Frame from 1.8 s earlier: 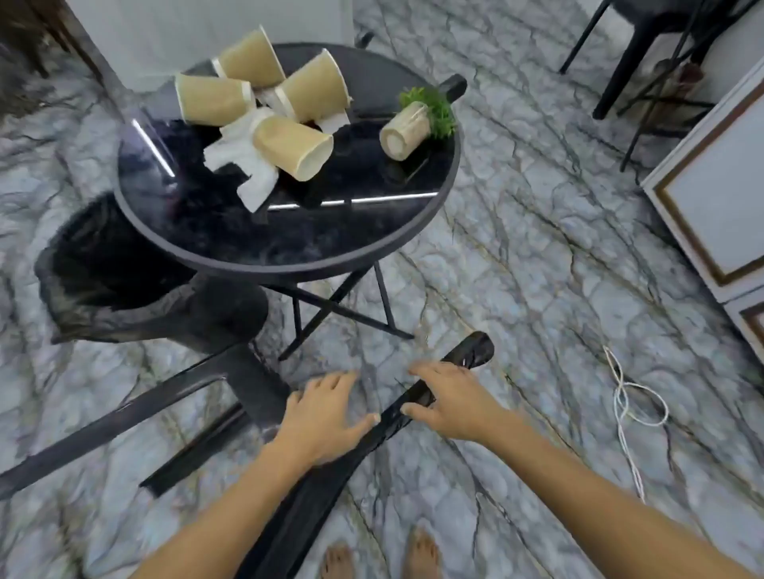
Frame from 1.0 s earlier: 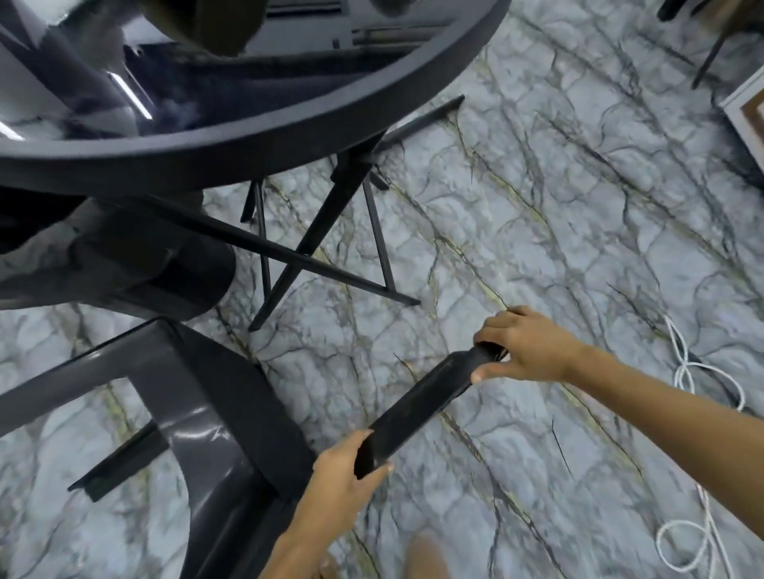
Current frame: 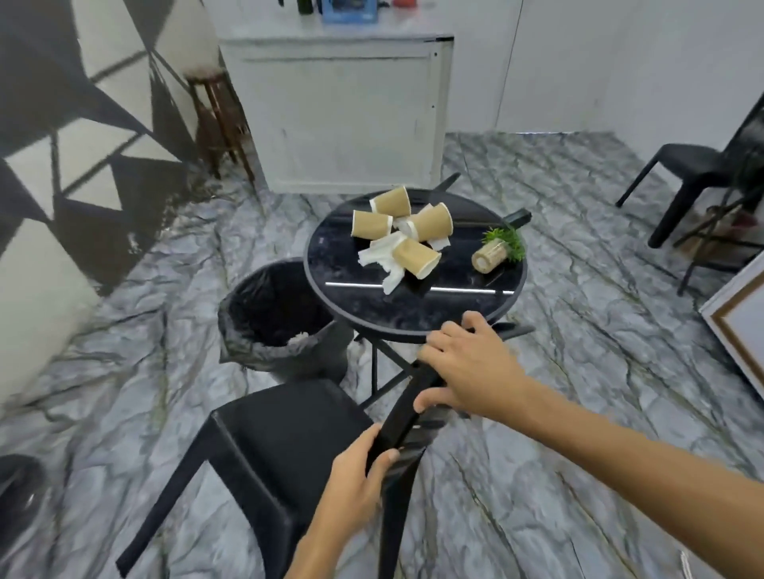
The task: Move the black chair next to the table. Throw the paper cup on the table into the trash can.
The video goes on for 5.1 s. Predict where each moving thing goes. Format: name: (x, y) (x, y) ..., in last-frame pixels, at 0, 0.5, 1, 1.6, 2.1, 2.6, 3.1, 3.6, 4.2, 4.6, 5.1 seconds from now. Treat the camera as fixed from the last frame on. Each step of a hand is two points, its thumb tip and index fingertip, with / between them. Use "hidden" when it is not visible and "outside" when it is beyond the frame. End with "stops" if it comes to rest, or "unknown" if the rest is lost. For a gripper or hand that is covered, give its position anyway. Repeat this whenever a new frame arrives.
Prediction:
black plastic chair: (316, 466) (227, 577) outside outside outside (377, 502) (388, 460) (403, 454) stops
left hand: (392, 451)/(399, 434) outside outside outside outside outside outside/(271, 556) outside/(300, 552) (540, 514)/(497, 488) (706, 490)/(638, 465) (709, 457)/(641, 431)
right hand: (410, 403)/(437, 362) outside outside outside outside outside outside/(519, 563) (497, 578)/(530, 542) (638, 550)/(635, 508) (737, 521)/(730, 492) (735, 484)/(726, 463)

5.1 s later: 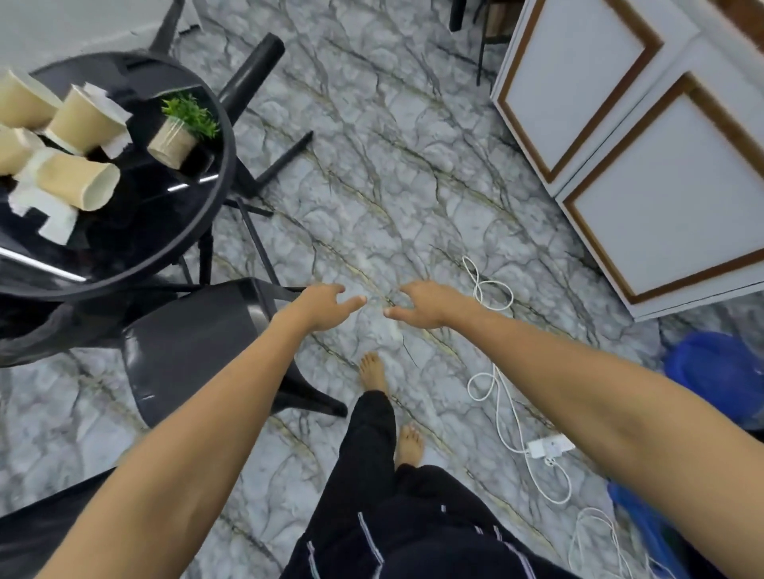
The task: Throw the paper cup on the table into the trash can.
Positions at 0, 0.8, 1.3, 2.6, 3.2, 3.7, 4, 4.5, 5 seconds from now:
left hand: (367, 298)/(339, 288) (345, 131)/(325, 137) (340, 31)/(318, 47) outside outside outside outside outside outside
right hand: (384, 312)/(402, 286) (361, 134)/(379, 128) (356, 31)/(371, 32) outside outside outside outside outside outside

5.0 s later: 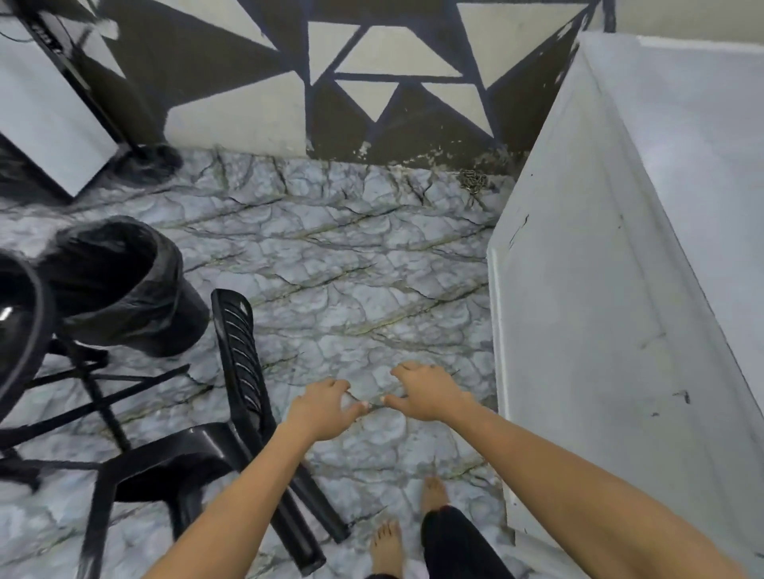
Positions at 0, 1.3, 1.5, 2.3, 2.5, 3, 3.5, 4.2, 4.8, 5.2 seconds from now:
black plastic chair: (221, 444) (221, 444) (221, 444) (217, 444) (214, 446) (161, 420) (151, 444) (182, 502) (230, 560) (230, 562)
left hand: (367, 402)/(346, 385) (206, 346)/(193, 357) (211, 357)/(200, 368) (229, 358)/(223, 363) (225, 352)/(224, 357) (158, 302)/(147, 307) (156, 372)/(125, 365) (193, 457)/(172, 475) (279, 572)/outside (278, 576)/outside
right hand: (383, 396)/(396, 371) (211, 328)/(208, 319) (213, 340)/(210, 334) (218, 325)/(217, 322) (217, 327)/(219, 322) (157, 308)/(147, 287) (113, 334)/(86, 321) (178, 394)/(173, 394) (229, 470)/(209, 474) (213, 454)/(197, 448)

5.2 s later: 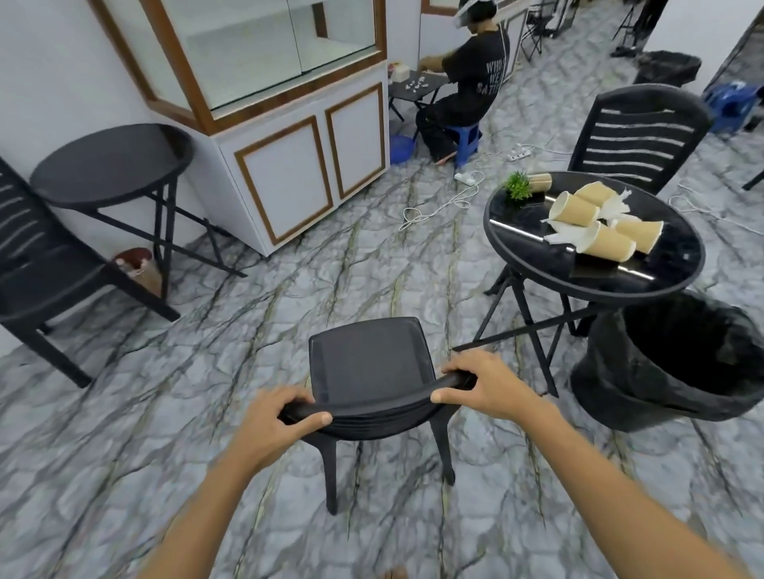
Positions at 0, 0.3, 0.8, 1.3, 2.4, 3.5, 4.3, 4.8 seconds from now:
black plastic chair: (374, 388) (376, 385) (404, 382) (485, 375) (514, 362) stops
left hand: (329, 413)/(314, 416) (325, 415)/(315, 409) (357, 388)/(348, 383) (458, 353)/(448, 345) (564, 353)/(553, 330) outside outside outside/(727, 263)
right hand: (431, 393)/(446, 383) (441, 389)/(456, 378) (479, 386)/(495, 376) (579, 398)/(590, 396) (618, 386)/(632, 374) outside outside outside

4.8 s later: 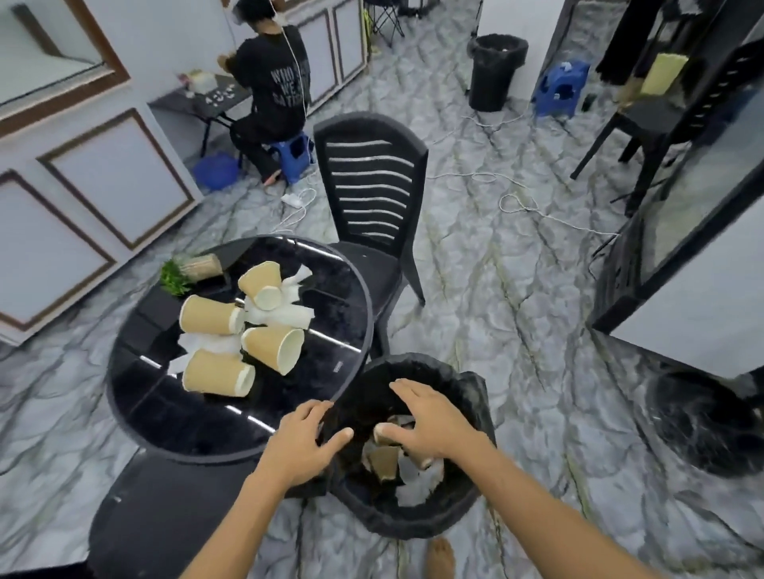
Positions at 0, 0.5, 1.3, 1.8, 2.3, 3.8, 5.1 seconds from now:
tan paper cup: (217, 374) (217, 374) (220, 369) (288, 378) (400, 415) (382, 450) (382, 450)
tan paper cup: (273, 347) (273, 347) (261, 351) (333, 351) (431, 400) (417, 436) (417, 436)
left hand: (350, 428)/(332, 403) (237, 370)/(210, 356) (250, 363)/(222, 350) (317, 382)/(290, 347) (421, 426)/(407, 387) (407, 433)/(390, 411) (231, 306)/(200, 292)
right hand: (377, 424)/(391, 377) (284, 355)/(293, 318) (257, 366)/(266, 329) (328, 364)/(337, 325) (427, 411)/(437, 378) (418, 432)/(426, 409) (250, 289)/(263, 264)

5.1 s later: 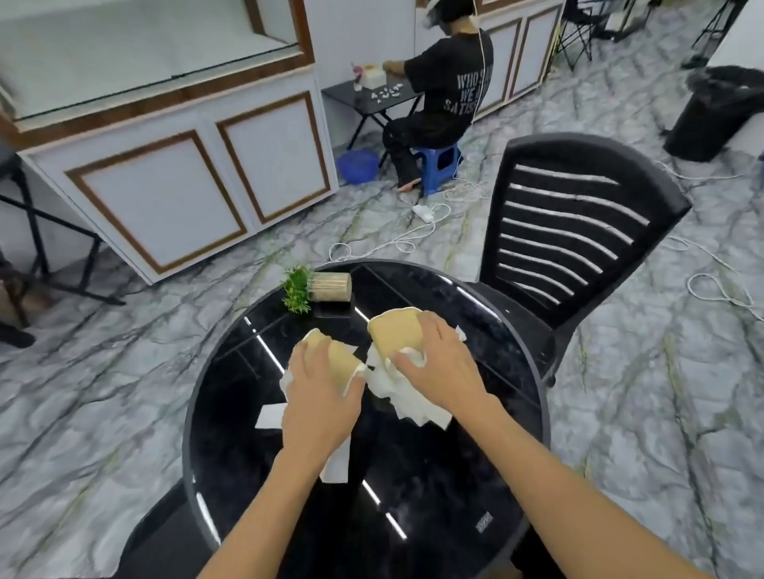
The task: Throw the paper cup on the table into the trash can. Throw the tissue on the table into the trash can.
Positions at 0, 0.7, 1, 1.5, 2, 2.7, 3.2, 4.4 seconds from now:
tan paper cup: (334, 361) (332, 327) (341, 340) (517, 474) outside outside outside hidden
tan paper cup: (398, 334) (385, 330) (406, 342) (589, 484) outside outside outside hidden
left hand: (362, 372)/(328, 337) (365, 349)/(354, 318) (373, 367)/(363, 331) (573, 528)/(553, 461) outside outside outside/(511, 578) (353, 400)/(332, 358)
right hand: (392, 354)/(417, 320) (380, 354)/(398, 319) (400, 369)/(419, 326) (580, 520)/(614, 460) outside outside outside (402, 371)/(437, 324)

